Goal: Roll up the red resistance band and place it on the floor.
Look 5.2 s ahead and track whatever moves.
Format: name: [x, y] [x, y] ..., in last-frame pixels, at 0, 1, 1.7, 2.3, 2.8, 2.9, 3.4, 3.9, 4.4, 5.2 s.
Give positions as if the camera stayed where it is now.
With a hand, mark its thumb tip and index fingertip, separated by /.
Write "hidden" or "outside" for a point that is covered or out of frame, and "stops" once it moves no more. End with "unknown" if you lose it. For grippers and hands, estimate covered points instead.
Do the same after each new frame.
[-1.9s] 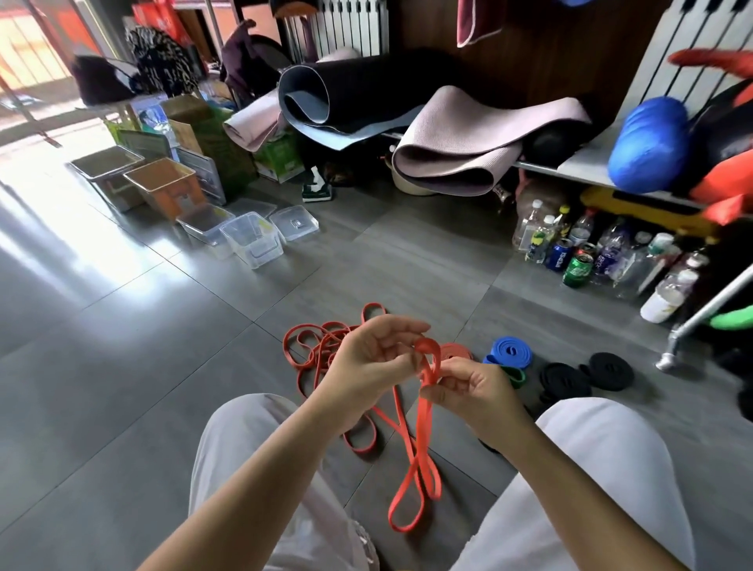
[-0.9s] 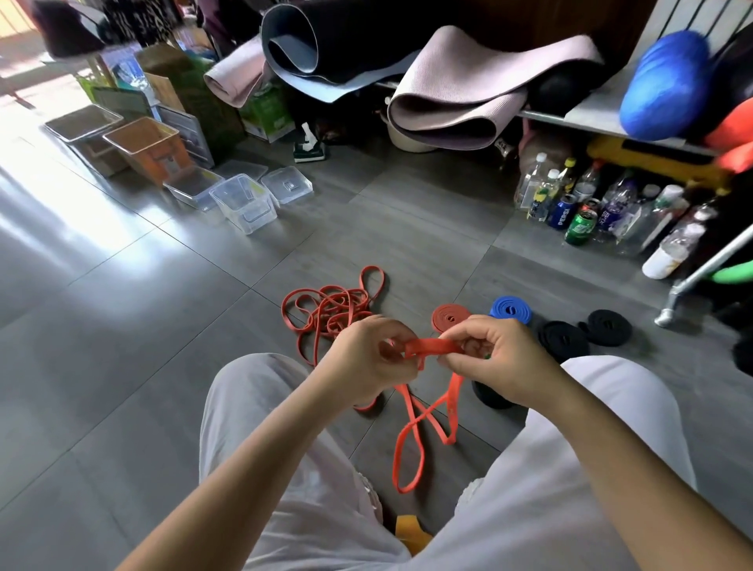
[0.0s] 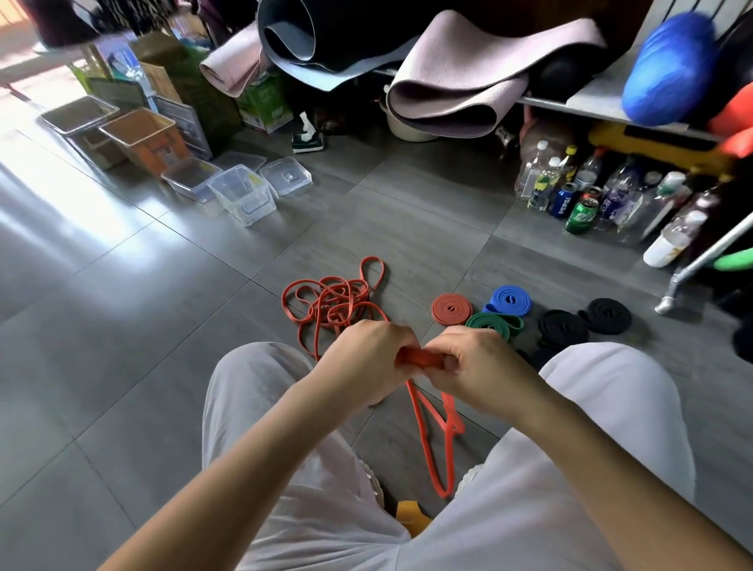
bright red resistance band: [422, 359] [423, 350] [425, 338] [423, 327] [420, 349] [419, 343] [421, 308] [427, 324] [429, 253] [439, 75]
left hand: [431, 359]/[426, 343] [422, 351]/[429, 339] [418, 344]/[422, 332] [409, 333]/[411, 312] [427, 352]/[432, 328] [423, 340]/[430, 327] [409, 315]/[409, 295] [422, 315]/[436, 306] [416, 255]/[421, 234] [431, 80]/[437, 58]
right hand: [421, 366]/[421, 364] [419, 362]/[421, 351] [430, 352]/[427, 334] [425, 350]/[423, 331] [418, 353]/[415, 348] [414, 350]/[415, 345] [431, 331]/[429, 311] [426, 330]/[423, 321] [441, 282]/[445, 258] [450, 91]/[453, 53]

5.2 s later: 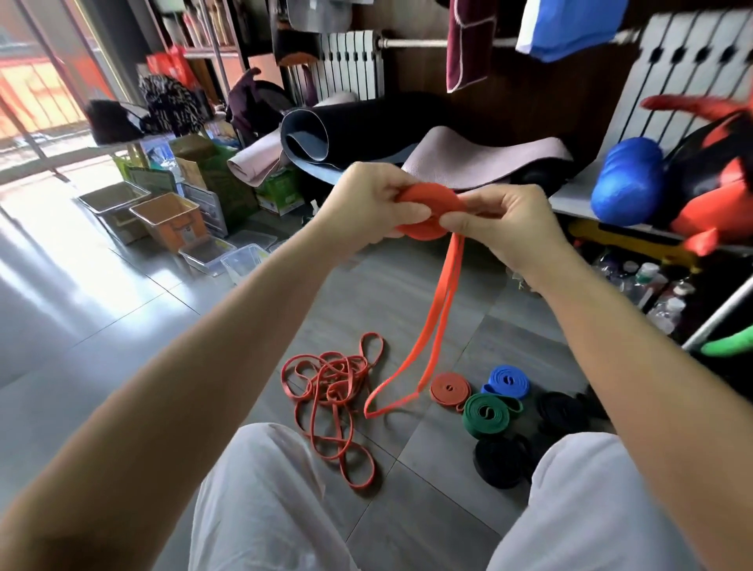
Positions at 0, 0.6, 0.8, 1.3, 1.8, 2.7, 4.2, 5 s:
bright red resistance band: [429, 212] [422, 261] [420, 282] [435, 270] [434, 318] [432, 313] [433, 323] [425, 325]
left hand: [423, 214]/[428, 198] [419, 245]/[425, 222] [419, 282]/[421, 271] [425, 272]/[431, 256] [427, 314]/[436, 279] [418, 318]/[417, 305] [421, 310]/[429, 295] [407, 309]/[439, 282]
right hand: [438, 223]/[440, 201] [436, 278]/[431, 259] [431, 294]/[424, 284] [452, 301]/[453, 273] [447, 327]/[440, 307] [445, 324]/[442, 301] [441, 334]/[445, 317] [434, 324]/[435, 301]

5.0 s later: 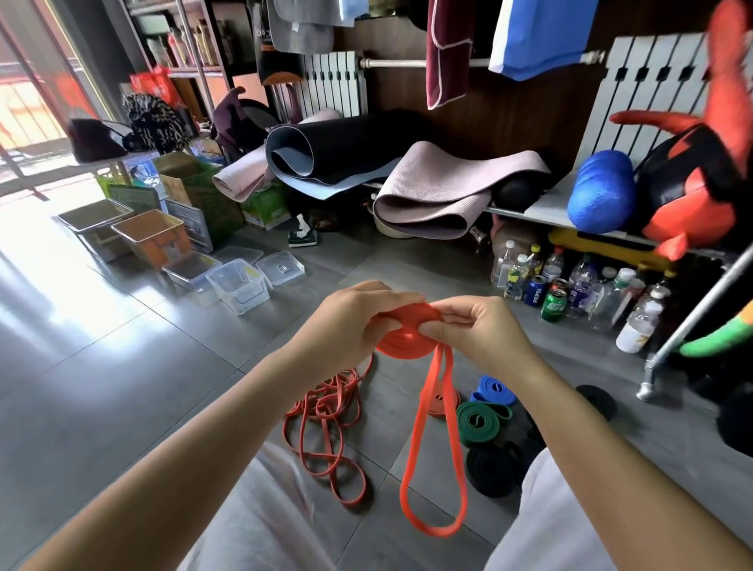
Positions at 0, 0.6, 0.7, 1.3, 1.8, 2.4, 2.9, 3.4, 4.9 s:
bright red resistance band: [408, 332] [407, 324] [410, 329] [407, 314] [415, 342] [417, 300] [410, 317] [418, 334] [354, 314]
left hand: [390, 316]/[421, 289] [395, 331]/[395, 279] [398, 328]/[422, 280] [389, 319]/[381, 276] [404, 325]/[440, 299] [396, 305]/[395, 267] [392, 306]/[415, 269] [399, 328]/[405, 279] [335, 304]/[356, 273]
right hand: [417, 331]/[417, 307] [423, 327]/[418, 306] [420, 328]/[412, 309] [430, 319]/[431, 295] [425, 335]/[422, 313] [442, 308]/[443, 290] [433, 323]/[431, 302] [440, 329]/[433, 308] [479, 340]/[468, 346]

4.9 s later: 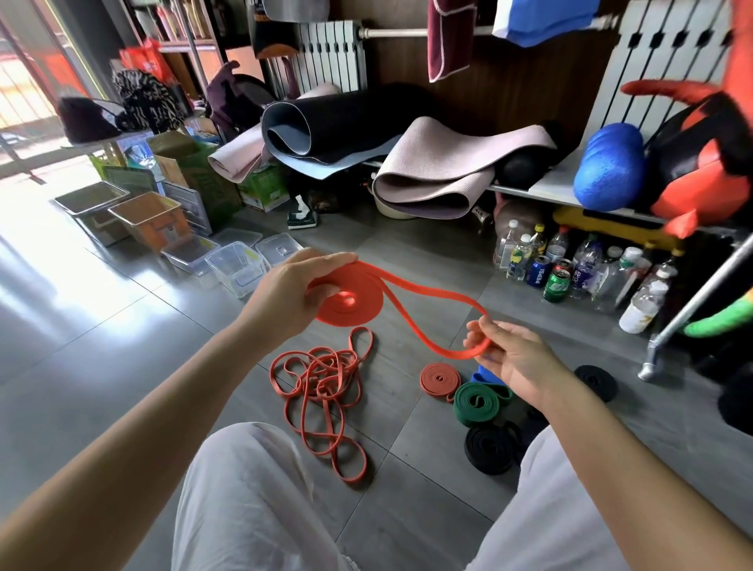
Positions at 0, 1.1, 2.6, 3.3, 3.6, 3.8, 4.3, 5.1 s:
bright red resistance band: [349, 295] [416, 351] [392, 311] [393, 277] [408, 295] [404, 320] [401, 349] [406, 353]
left hand: [329, 285]/[351, 252] [412, 336]/[424, 307] [385, 295]/[389, 281] [395, 266]/[396, 258] [393, 295]/[388, 287] [390, 328]/[392, 315] [387, 356]/[388, 344] [396, 366]/[394, 357]
right hand: [478, 321]/[466, 327] [423, 345]/[417, 340] [428, 305]/[429, 291] [405, 280]/[406, 272] [423, 311]/[423, 305] [416, 334]/[417, 330] [411, 359]/[414, 362] [415, 354]/[425, 352]

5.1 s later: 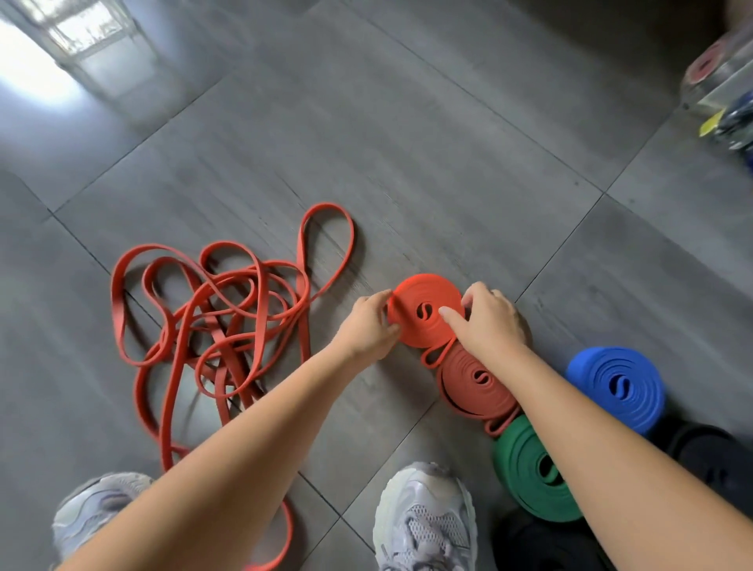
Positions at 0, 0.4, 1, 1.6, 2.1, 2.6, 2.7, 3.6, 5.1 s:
red resistance band: [198, 324] [200, 320] outside hidden hidden hidden hidden hidden hidden
left hand: [394, 325]/[394, 293] [242, 364]/[232, 355] unknown
right hand: [442, 307]/[465, 303] [361, 350]/[377, 332] unknown

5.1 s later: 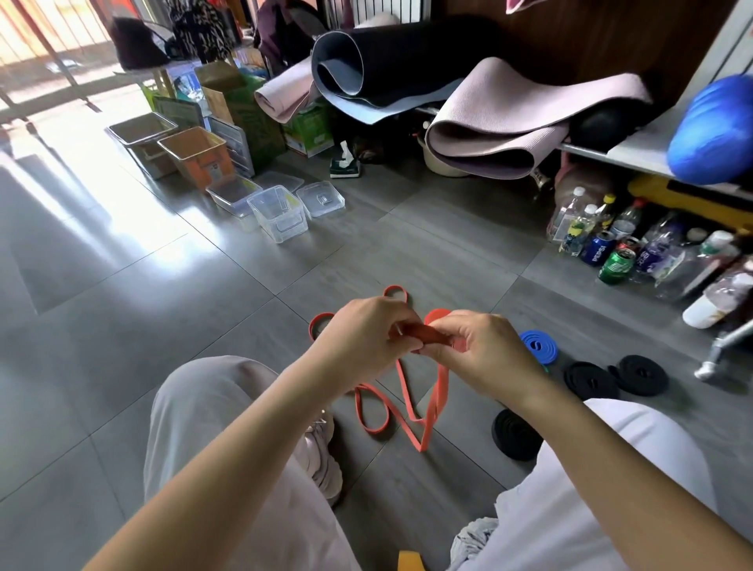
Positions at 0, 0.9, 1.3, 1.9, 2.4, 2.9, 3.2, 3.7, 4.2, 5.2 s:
red resistance band: [425, 334] [419, 291] [423, 165] [428, 147] [394, 233] [307, 281] [289, 286] [289, 278] [297, 254] [341, 251]
red resistance band: [371, 398] [371, 398] [371, 398] [371, 398] [371, 398] [371, 398] [333, 300] [343, 320] [323, 264] [285, 204]
left hand: [418, 339]/[425, 327] [409, 288]/[416, 275] [363, 152]/[365, 132] [348, 169]/[347, 148] [347, 229]/[346, 214] [294, 285]/[300, 267] [281, 290]/[285, 284] [283, 284]/[283, 269] [291, 253]/[289, 241] [337, 248]/[339, 238]
right hand: [415, 345]/[412, 335] [414, 314]/[415, 302] [435, 260]/[435, 264] [451, 216]/[452, 222] [413, 314]/[414, 313] [370, 333]/[372, 332] [361, 346]/[355, 337] [381, 358]/[380, 358] [401, 265]/[401, 265] [383, 241]/[368, 231]

